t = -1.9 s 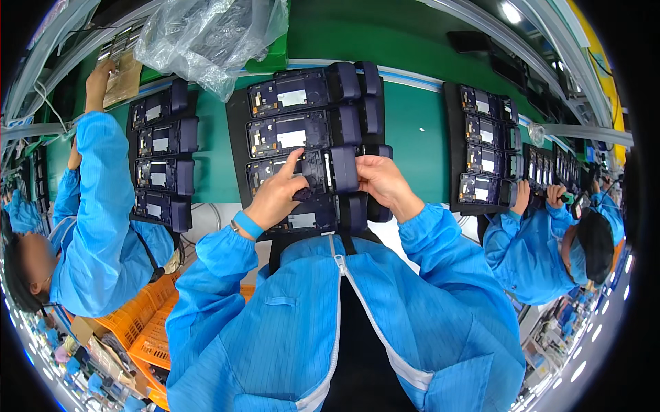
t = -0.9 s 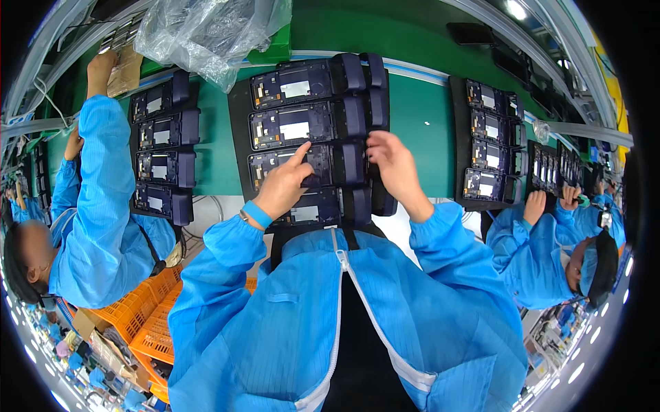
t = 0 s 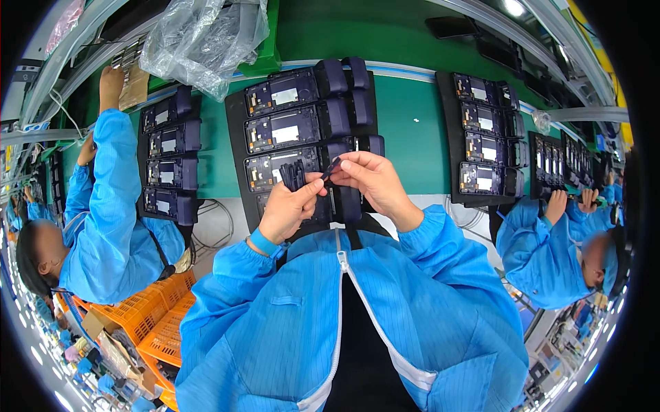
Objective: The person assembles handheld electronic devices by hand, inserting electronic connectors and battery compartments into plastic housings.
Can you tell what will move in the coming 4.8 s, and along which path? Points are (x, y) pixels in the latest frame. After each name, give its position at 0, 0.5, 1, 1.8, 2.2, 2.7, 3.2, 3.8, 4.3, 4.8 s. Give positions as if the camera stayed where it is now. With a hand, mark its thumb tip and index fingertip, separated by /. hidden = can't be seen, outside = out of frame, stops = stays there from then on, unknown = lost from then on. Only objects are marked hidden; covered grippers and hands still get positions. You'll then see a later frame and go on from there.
dark purple device housing: (319, 208) (319, 208) (310, 204) (309, 206) (309, 206) (311, 207) (308, 206) stops
black foam tray: (236, 144) (236, 144) (236, 144) (236, 144) (236, 144) (236, 144) (236, 144) (236, 144) (238, 156) (236, 159)
bunch of dark plastic strips: (293, 175) (303, 204) (303, 210) (295, 225) (298, 227) (298, 230) (297, 229) (299, 228) (206, 157) (210, 129)
thin dark plastic strip: (331, 169) (332, 200) (363, 192) hidden hidden hidden hidden hidden hidden hidden
left hand: (318, 181)/(322, 176) (315, 208)/(318, 199) (300, 221)/(301, 220) (296, 229)/(296, 224) (295, 227)/(297, 223) (293, 229)/(296, 224) (295, 228)/(298, 223) (297, 227)/(298, 224) (223, 159)/(221, 153) (227, 127)/(218, 137)
right hand: (346, 162)/(338, 161) (350, 197)/(344, 196) (371, 194)/(372, 191) (349, 200)/(347, 198) (337, 207)/(334, 200) (332, 205)/(337, 200) (333, 200)/(336, 196) (360, 223)/(356, 216) (340, 229)/(342, 221) (337, 220)/(352, 195)

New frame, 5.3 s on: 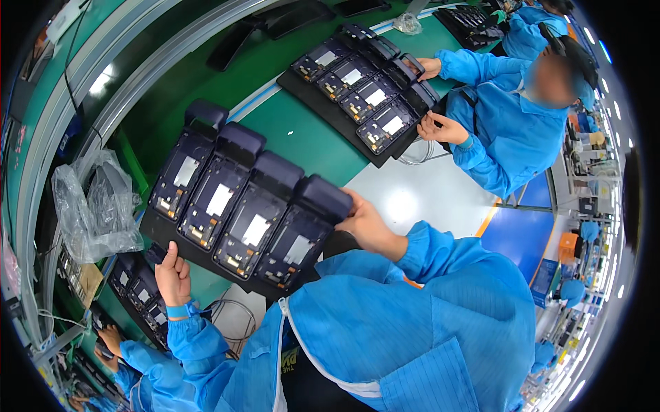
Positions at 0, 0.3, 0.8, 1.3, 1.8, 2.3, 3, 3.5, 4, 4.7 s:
dark purple device housing: (189, 163) (247, 96) (301, 69) stops
dark purple device housing: (222, 190) (282, 122) (325, 91) stops
dark purple device housing: (259, 220) (317, 154) (349, 118) (346, 119) (343, 111) stops
dark purple device housing: (303, 241) (356, 175) (378, 139) (374, 139) (362, 128) stops
black foam tray: (204, 262) (255, 192) (296, 144) (301, 144) (272, 111) stops
dark purple device housing: hidden (194, 179) (194, 179) (194, 179) (194, 179) (194, 179) (199, 168) (198, 169) (200, 172) (210, 169)
bunch of dark plastic strips: (157, 253) (190, 198) (253, 118) (257, 119) (243, 190) (204, 213) (203, 178) (199, 185) (201, 187) (188, 179)
thin dark plastic strip: hidden hidden hidden hidden (259, 178) (225, 192) (220, 131) hidden hidden hidden
left hand: (171, 242)/(171, 260) (221, 171)/(217, 182) (274, 117)/(268, 120) (275, 121)/(269, 120) (267, 190)/(273, 182) (222, 205)/(226, 200) (207, 185)/(201, 174) (206, 188)/(199, 181) (207, 189)/(200, 182) (204, 178)/(205, 172)
right hand: (336, 227)/(329, 192) (388, 163)/(387, 135) (405, 130)/(408, 112) (407, 128)/(412, 115) (260, 171)/(259, 176) (225, 178)/(228, 180) (217, 124)/(220, 128) (214, 143)/(212, 144) (206, 153)/(207, 149) (235, 142)/(228, 142)

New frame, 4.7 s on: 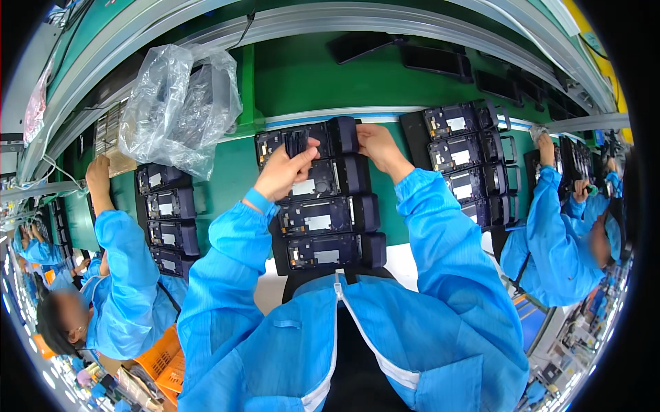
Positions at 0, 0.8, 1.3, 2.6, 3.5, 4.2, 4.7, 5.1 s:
bunch of dark plastic strips: (296, 143) (294, 174) (308, 187) (306, 196) (304, 194) (328, 229) (326, 235) (325, 236)
thin dark plastic strip: hidden (332, 162) (365, 169) hidden hidden hidden hidden hidden
thin dark plastic strip: hidden hidden hidden hidden (342, 191) (388, 198) hidden hidden
left hand: (315, 155)/(317, 148) (323, 179)/(322, 172) (314, 196)/(312, 184) (311, 202)/(308, 192) (330, 196)/(336, 196) (329, 234)/(330, 225) (323, 238)/(328, 231) (321, 240)/(327, 233)
right hand: (355, 136)/(348, 130) (348, 159)/(344, 153) (373, 158)/(368, 162) (331, 168)/(336, 164) (357, 179)/(354, 179) (392, 192)/(389, 186) (375, 199)/(371, 195) (351, 207)/(351, 204)

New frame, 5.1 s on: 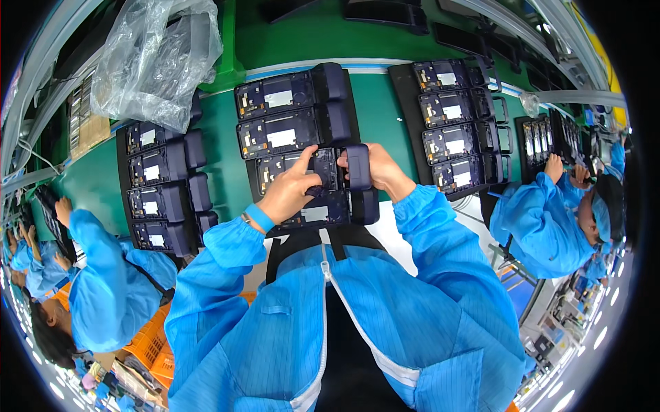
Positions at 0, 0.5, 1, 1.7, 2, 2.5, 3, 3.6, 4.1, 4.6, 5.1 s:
dark purple device housing: (315, 171) (313, 170) (316, 173) (316, 173) (316, 173) (316, 173) (316, 173) (316, 173) (316, 173) (316, 173) (335, 172)
bunch of dark plastic strips: (315, 191) (313, 180) (318, 176) (319, 173) (317, 180) (324, 224) (320, 225) (317, 228) (319, 229) (316, 226) (214, 134)
thin dark plastic strip: hidden hidden (341, 174) (360, 167) (355, 172) (394, 186) (381, 191) hidden hidden hidden hidden
left hand: (310, 195)/(317, 186) (319, 187)/(317, 177) (345, 188)/(347, 188) (343, 180)/(345, 178) (345, 188)/(341, 184) (321, 223)/(329, 213) (322, 226)/(328, 217) (319, 229)/(319, 223) (317, 230)/(321, 225) (313, 225)/(314, 222) (230, 136)/(225, 130)
right hand: (341, 159)/(342, 157) (364, 148)/(363, 140) (350, 168)/(346, 163) (372, 158)/(363, 153) (374, 162)/(360, 162) (387, 190)/(384, 190) (381, 191)/(378, 191) (350, 206)/(350, 200) (346, 204)/(345, 194) (371, 217)/(370, 207) (367, 213)/(369, 200)

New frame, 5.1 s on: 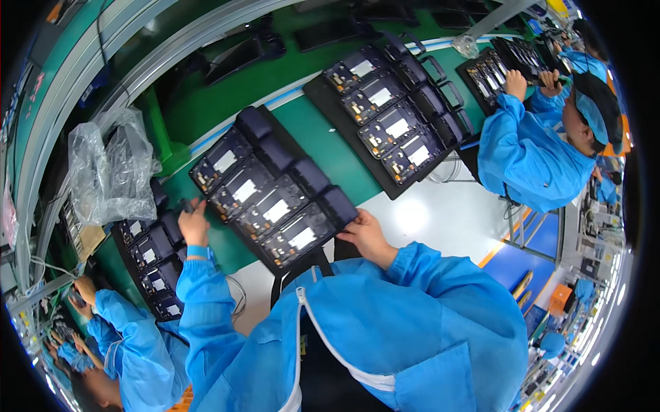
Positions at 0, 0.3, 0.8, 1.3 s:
dark purple device housing: (229, 156) (234, 150) (268, 112) (337, 78)
dark purple device housing: (251, 185) (255, 181) (296, 145) (357, 109)
dark purple device housing: (280, 206) (287, 201) (344, 170) (398, 133)
dark purple device housing: (307, 232) (314, 228) (358, 203) (396, 170)
black foam tray: (232, 230) (234, 227) (275, 200) (338, 152)
bunch of dark plastic strips: (188, 206) (193, 196) (211, 169) (280, 117)
left hand: (200, 203)/(196, 199) (206, 193)/(206, 195) (230, 164)/(228, 165) (295, 118)/(292, 119)
right hand: (342, 226)/(341, 213) (349, 225)/(351, 203) (391, 201)/(398, 174) (429, 174)/(437, 154)

